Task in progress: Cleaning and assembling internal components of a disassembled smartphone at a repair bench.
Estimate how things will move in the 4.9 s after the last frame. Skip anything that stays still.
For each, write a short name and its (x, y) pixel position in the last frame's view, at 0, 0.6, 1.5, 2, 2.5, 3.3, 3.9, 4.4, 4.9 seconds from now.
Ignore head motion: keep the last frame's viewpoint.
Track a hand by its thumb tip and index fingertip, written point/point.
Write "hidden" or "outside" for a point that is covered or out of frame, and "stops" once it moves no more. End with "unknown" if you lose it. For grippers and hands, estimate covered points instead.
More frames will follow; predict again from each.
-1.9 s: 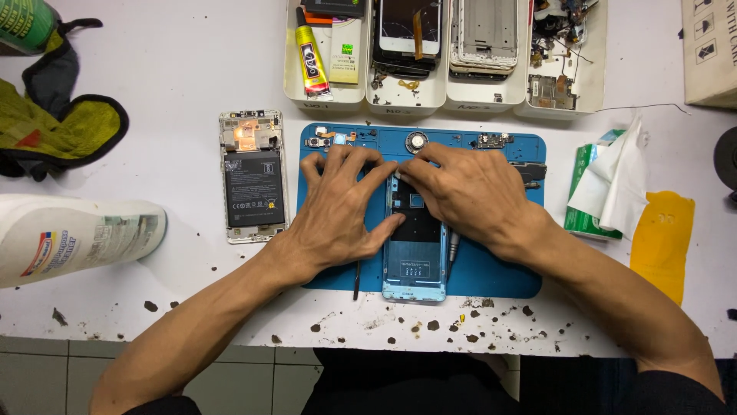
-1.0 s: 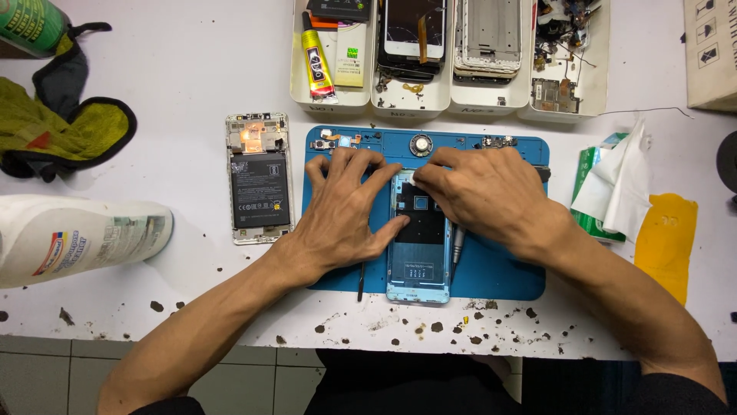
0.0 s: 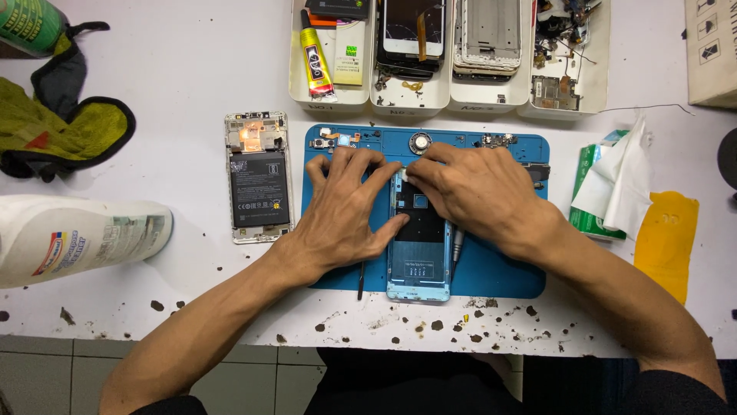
small white tissue wad: (405, 175) (403, 176) (412, 175) (417, 174) (430, 174) (422, 173) (419, 174) (410, 173) (419, 174)
left hand: (400, 218)/(399, 170) (401, 218)/(400, 171) (401, 217)/(400, 168) (404, 216)/(416, 178) (403, 217)/(416, 178) (402, 216)/(414, 178) (401, 217)/(412, 179) (400, 216)/(401, 173) (401, 217)/(403, 172)
right hand: (419, 173)/(422, 179) (417, 170)/(419, 176) (425, 172)/(425, 178) (434, 172)/(429, 172) (461, 167)/(450, 174) (443, 174)/(439, 180) (444, 170)/(439, 182) (434, 171)/(428, 182) (452, 176)/(442, 186)

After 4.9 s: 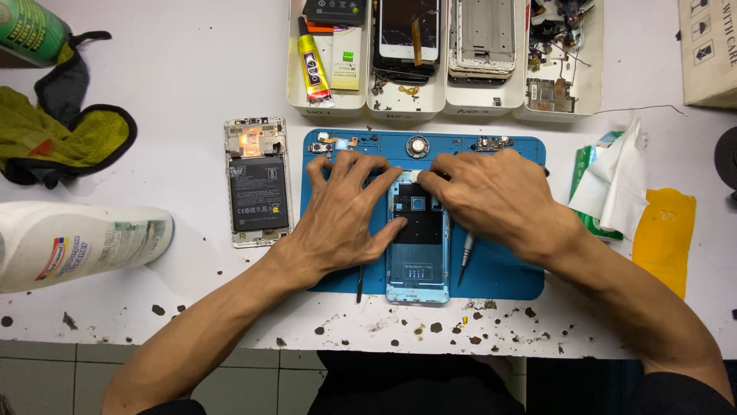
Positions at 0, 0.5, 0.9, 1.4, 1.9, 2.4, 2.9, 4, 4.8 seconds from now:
small white tissue wad: (415, 176) (412, 176) (408, 176) (407, 176) (418, 175) (404, 174) (424, 177) (469, 177) (487, 161)
left hand: (397, 219)/(399, 174) (398, 218)/(400, 173) (397, 218)/(399, 173) (397, 218)/(400, 173) (398, 218)/(400, 172) (397, 218)/(400, 171) (396, 217)/(400, 171) (396, 205)/(399, 179) (368, 171)/(379, 164)
right hand: (447, 178)/(438, 188) (442, 175)/(436, 184) (430, 173)/(429, 184) (435, 175)/(432, 186) (443, 175)/(440, 185) (431, 174)/(428, 185) (453, 174)/(443, 186) (480, 169)/(466, 170) (495, 164)/(491, 157)

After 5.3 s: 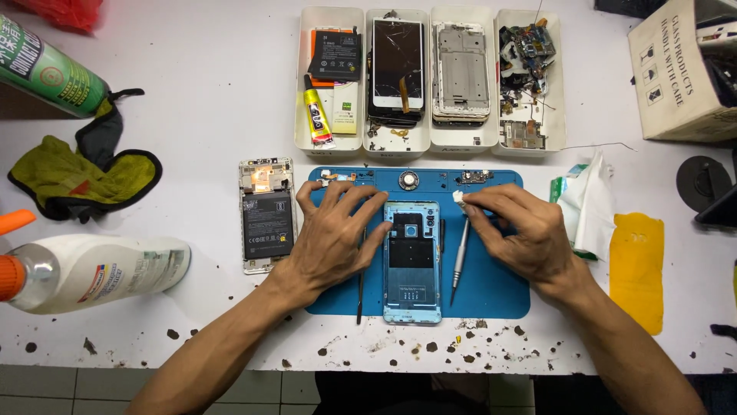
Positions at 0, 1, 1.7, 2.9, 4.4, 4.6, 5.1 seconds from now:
small white tissue wad: (458, 197) hidden (399, 203) (409, 201) (405, 202) (398, 200) (403, 204)
left hand: (386, 220)/(385, 197) (394, 223)/(394, 202) (394, 222)/(394, 200) (395, 222)/(396, 196) (398, 224)/(399, 205) (395, 223)/(394, 199) (395, 223)/(396, 198)
right hand: (469, 199)/(461, 196) (417, 209)/(415, 212) (420, 204)/(419, 213) (422, 206)/(419, 204) (420, 202)/(424, 205) (418, 202)/(416, 203) (423, 207)/(420, 210)

